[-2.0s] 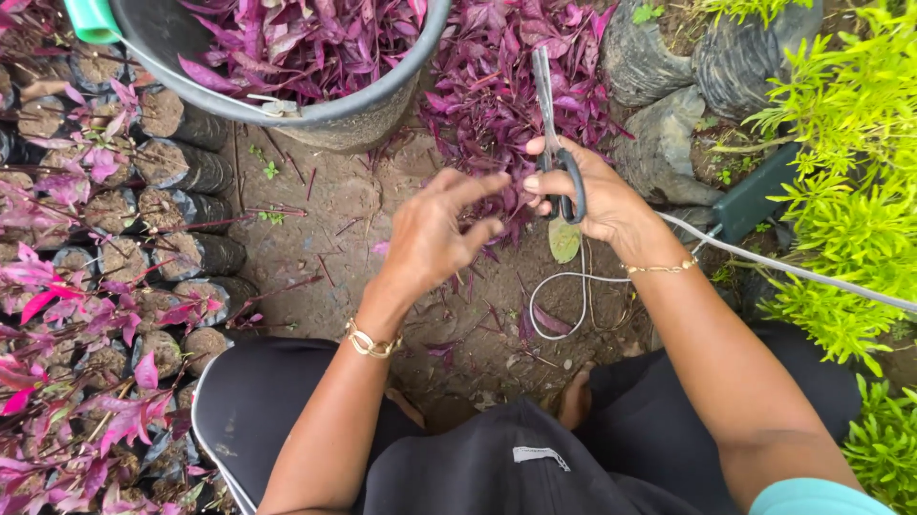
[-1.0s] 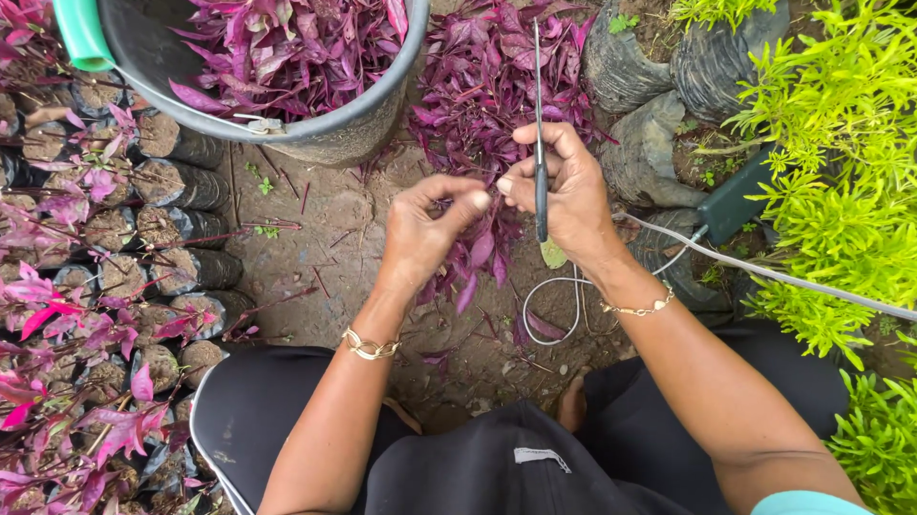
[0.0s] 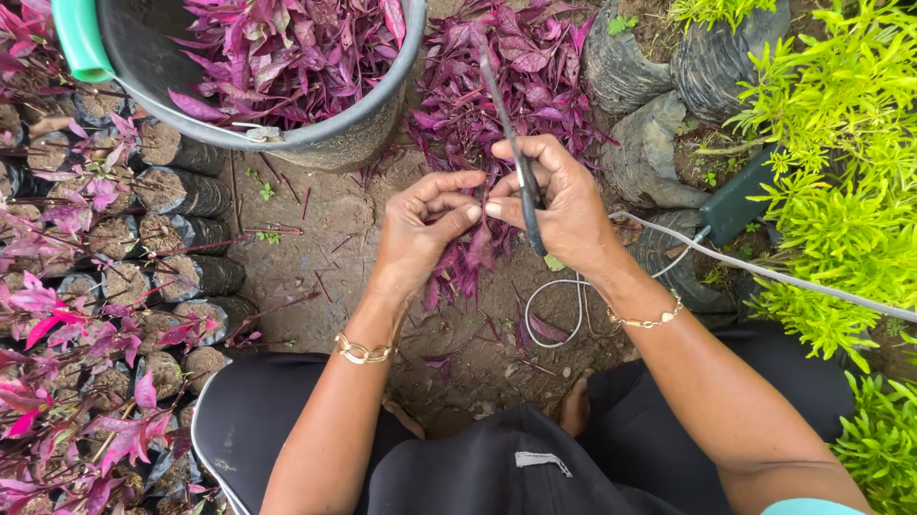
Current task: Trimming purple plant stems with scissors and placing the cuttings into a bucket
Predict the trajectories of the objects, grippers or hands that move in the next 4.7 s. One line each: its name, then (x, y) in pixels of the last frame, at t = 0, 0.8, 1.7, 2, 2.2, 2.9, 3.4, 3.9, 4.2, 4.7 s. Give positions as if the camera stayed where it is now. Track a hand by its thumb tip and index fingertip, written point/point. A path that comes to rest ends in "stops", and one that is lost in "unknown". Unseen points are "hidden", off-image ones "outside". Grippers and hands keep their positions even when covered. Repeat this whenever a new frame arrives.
black-handled metal scissors: (517, 157) (513, 151) (516, 169) (521, 178) (509, 175) (539, 160) (511, 178) (518, 216) (520, 175) (504, 202)
bunch of purple cuttings: (467, 255) (422, 245) (422, 259) (427, 248) (439, 256) (435, 259) (438, 257) (427, 264) (420, 262) (430, 251)
left hand: (481, 215)/(477, 177) (427, 182)/(425, 170) (443, 196)/(441, 190) (416, 177)/(422, 176) (434, 182)/(440, 190) (457, 185)/(444, 158) (450, 191)/(455, 175) (449, 207)/(458, 191) (446, 195)/(454, 187) (454, 187)/(436, 197)
right hand: (490, 208)/(500, 151) (491, 202)/(497, 143) (505, 198)/(495, 168) (507, 208)/(523, 176) (500, 203)/(518, 177) (513, 214)/(517, 167) (499, 223)/(490, 180) (516, 270)/(496, 218) (507, 212)/(499, 185) (505, 224)/(512, 207)

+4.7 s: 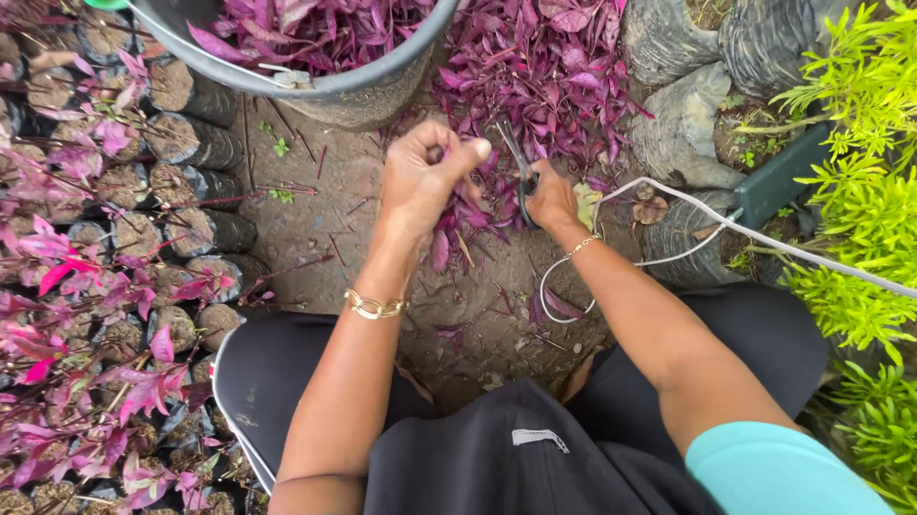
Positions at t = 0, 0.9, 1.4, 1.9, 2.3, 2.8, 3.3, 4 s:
black-handled metal scissors: (521, 170) (549, 143) (554, 183) (543, 192) (490, 131) (532, 127) (540, 131) (564, 119)
bunch of purple cuttings: (456, 215) (468, 226) (453, 223) (446, 232) (426, 208) (419, 204) (502, 189) (466, 217)
left hand: (487, 147)/(466, 157) (503, 168)/(509, 154) (489, 157)/(493, 147) (486, 169)/(494, 165) (428, 116)/(437, 126) (453, 182)/(465, 157) (524, 189)/(523, 176) (500, 174)/(503, 165)
right hand: (520, 194)/(528, 176) (506, 189)/(547, 71) (542, 234)/(517, 171) (531, 236)/(512, 188) (476, 170)/(493, 139) (513, 158)/(514, 131) (521, 156)/(518, 131) (527, 172)/(537, 113)

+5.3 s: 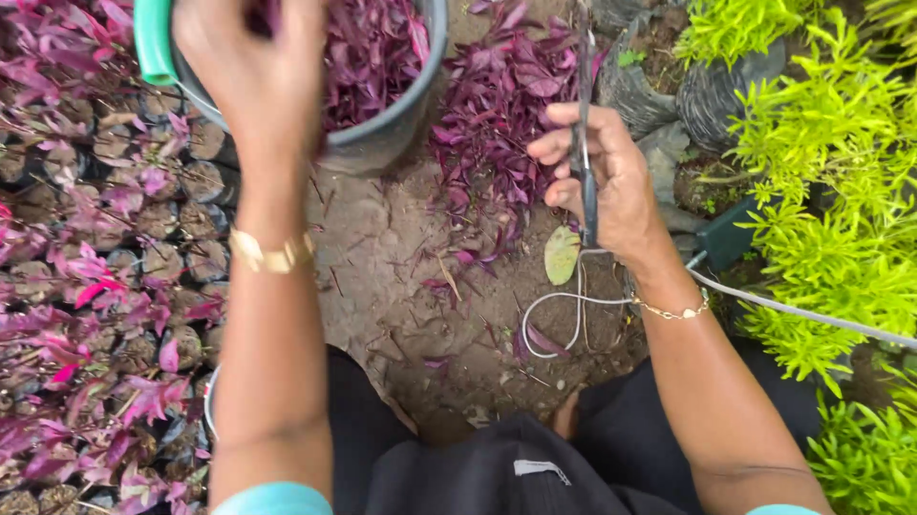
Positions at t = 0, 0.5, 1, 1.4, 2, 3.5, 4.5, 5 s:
black-handled metal scissors: (583, 136) (738, 86) (753, 78) (599, 129) (527, 150) (499, 188) (485, 111) (471, 140)
bunch of purple cuttings: hidden hidden hidden hidden hidden (412, 216) (398, 198) (428, 230)
left hand: outside (538, 109)/(483, 52) (511, 182)/(477, 170) (475, 220)/(452, 190) (446, 227)/(441, 206) (428, 194)/(431, 184) (410, 185)/(417, 179) (436, 183)/(442, 176)
right hand: (541, 181)/(557, 114) (673, 157)/(699, 57) (687, 151)/(718, 47) (566, 166)/(577, 119) (516, 184)/(522, 156) (489, 216)/(478, 194) (462, 153)/(479, 76) (430, 201)/(454, 109)

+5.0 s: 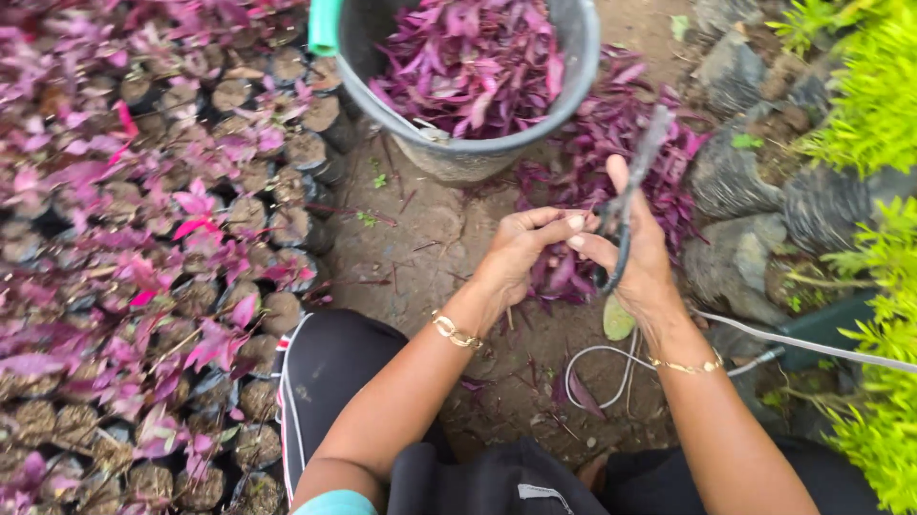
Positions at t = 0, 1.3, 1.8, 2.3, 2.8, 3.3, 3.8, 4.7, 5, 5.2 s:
black-handled metal scissors: (628, 197) (679, 205) (646, 205) (626, 219) (615, 258) (649, 211) (673, 203) (640, 222) (646, 258) (632, 261)
bunch of purple cuttings: (556, 265) (532, 222) (540, 236) (567, 266) (546, 250) (533, 228) (556, 247) (582, 258) (576, 249) (567, 248)
left hand: (582, 226)/(584, 221) (555, 218)/(562, 217) (568, 237)/(557, 234) (591, 236)/(592, 228) (566, 225)/(572, 220) (561, 219)/(568, 218) (559, 200)/(567, 207) (605, 233)/(606, 223) (597, 232)/(598, 223) (591, 234)/(591, 236)
right hand: (572, 240)/(616, 165) (643, 221)/(673, 196) (614, 228)/(645, 191) (581, 257)/(643, 171) (604, 308)/(585, 247) (623, 231)/(619, 205) (646, 222)/(668, 202) (610, 249)/(601, 215) (637, 293)/(617, 245) (627, 312)/(608, 255)

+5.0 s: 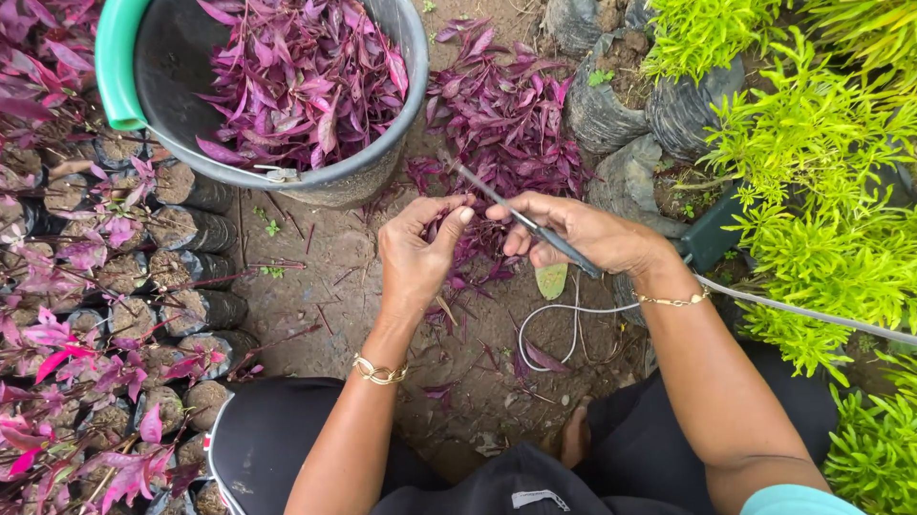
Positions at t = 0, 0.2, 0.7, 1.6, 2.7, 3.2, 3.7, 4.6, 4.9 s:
black-handled metal scissors: (524, 220) (514, 228) (523, 177) (531, 170) (520, 215) (498, 213) (510, 210) (606, 129) (670, 122)
bunch of purple cuttings: (456, 236) (448, 238) (418, 225) (457, 254) (415, 230) (425, 232) (428, 235) hidden hidden
left hand: (468, 214)/(467, 204) (464, 218)/(465, 218) (445, 206)/(448, 211) (474, 258)/(486, 254) (406, 185)/(393, 181) (423, 191)/(416, 184) (430, 192)/(422, 186) unknown
right hand: (525, 257)/(498, 216) (521, 279)/(494, 228) (501, 212)/(505, 176) (505, 209)/(512, 169) (514, 261)/(499, 216) (496, 270)/(490, 219) (493, 256)/(489, 217) (575, 166)/(581, 116) (635, 144)/(643, 94)

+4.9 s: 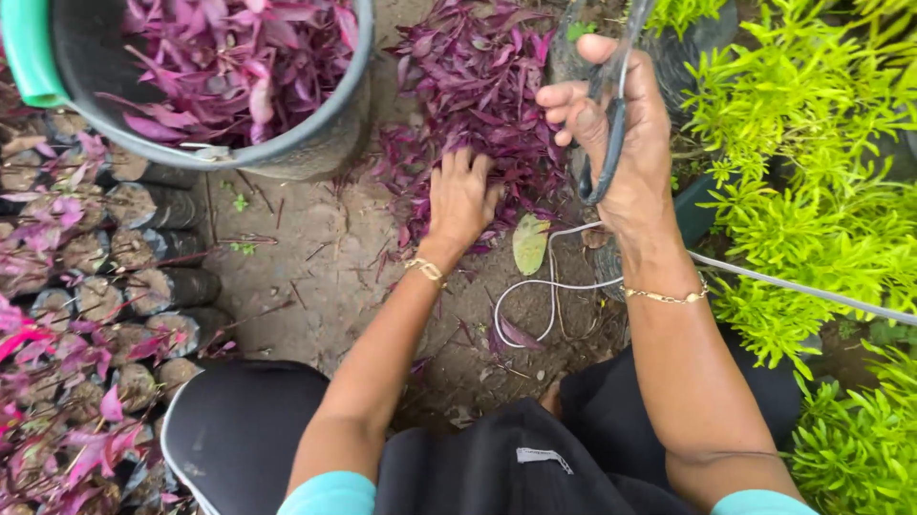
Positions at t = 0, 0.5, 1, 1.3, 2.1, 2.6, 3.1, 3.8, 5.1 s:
black-handled metal scissors: (613, 83) (535, 116) (467, 147) (454, 155) (427, 200) (428, 195) (435, 200) (510, 131) (476, 138)
leafy purple sprig: hidden hidden (426, 200) (396, 161) (349, 146) (365, 150) (385, 197) (360, 151) (356, 244)
left hand: (484, 182)/(476, 167) (425, 202)/(425, 198) (391, 191)/(397, 166) (400, 189)/(395, 185) (360, 178)/(350, 167) (357, 180)/(358, 167) (385, 193)/(392, 181) (349, 188)/(331, 152) (445, 212)/(449, 186)
right hand: (570, 112)/(586, 48) (493, 153)/(511, 96) (441, 186)/(437, 148) (425, 186)/(427, 155) (418, 249)/(428, 194) (419, 241)/(431, 195) (420, 255)/(446, 200) (477, 173)/(491, 130) (459, 191)/(455, 130)

